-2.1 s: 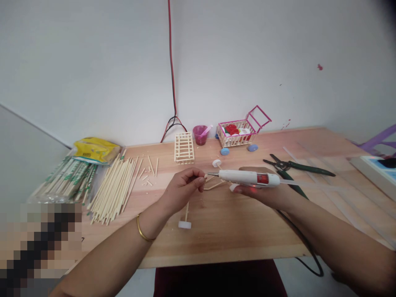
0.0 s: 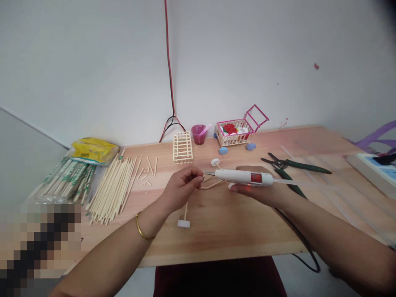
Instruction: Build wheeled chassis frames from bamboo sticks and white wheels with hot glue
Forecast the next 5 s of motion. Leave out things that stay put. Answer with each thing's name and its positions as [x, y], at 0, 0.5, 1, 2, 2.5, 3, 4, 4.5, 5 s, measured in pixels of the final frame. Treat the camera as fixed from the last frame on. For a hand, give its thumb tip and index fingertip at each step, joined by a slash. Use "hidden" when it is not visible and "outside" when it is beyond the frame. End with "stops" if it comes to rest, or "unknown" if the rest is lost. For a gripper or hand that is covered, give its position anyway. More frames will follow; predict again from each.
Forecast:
white hot glue gun: [243, 177] [245, 167] [251, 183] [247, 170] stops
bamboo chassis frame with two white wheels: [218, 168] [218, 168] [218, 168] [213, 178] [212, 179] stops
left hand: [204, 178]/[202, 179] [195, 175]/[198, 176] [198, 177]/[199, 178] [199, 177]/[201, 178] [199, 177]/[201, 178] [199, 177]/[201, 179] stops
right hand: [228, 189]/[240, 189] [246, 176]/[250, 171] [254, 189]/[248, 176] [211, 173]/[211, 175] [210, 174]/[211, 176] stops

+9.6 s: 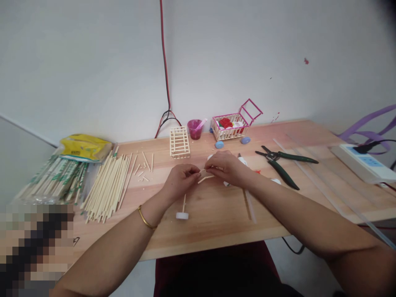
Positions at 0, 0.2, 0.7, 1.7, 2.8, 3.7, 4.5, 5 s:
white hot glue gun: [243, 162] [243, 162] [243, 162] [243, 162] [243, 162] [243, 162] [256, 173] [235, 165]
right hand: [207, 170]/[207, 171] [207, 169]/[207, 172] [207, 170]/[207, 171] [207, 171]/[205, 173] [207, 172]/[206, 173] [245, 167]/[239, 161] [258, 187]/[255, 180] [232, 173]/[232, 182]

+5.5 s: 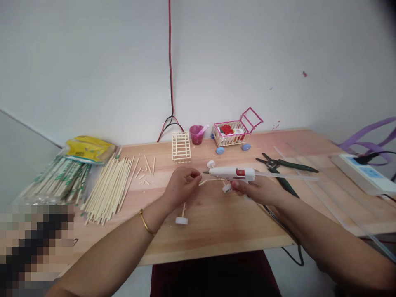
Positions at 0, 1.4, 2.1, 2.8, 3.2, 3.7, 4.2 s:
white hot glue gun: [233, 173] [231, 179] [232, 178] [234, 178] [235, 177] [234, 177] [240, 167]
right hand: [230, 182]/[230, 191] [226, 188]/[229, 190] [227, 189]/[230, 190] [229, 187]/[234, 190] [230, 186]/[235, 190] [230, 188]/[232, 190] [231, 175]/[239, 175]

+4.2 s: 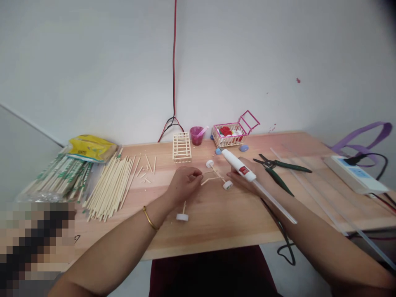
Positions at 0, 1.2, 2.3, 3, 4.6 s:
white hot glue gun: [239, 166] [236, 178] [234, 181] [235, 182] [235, 178]
left hand: [201, 176]/[202, 179] [201, 189]/[197, 193] [202, 185]/[199, 188] stops
right hand: [230, 174]/[238, 174] [230, 190]/[234, 185] [226, 192]/[234, 190] [227, 192]/[234, 189] [227, 191]/[227, 187]

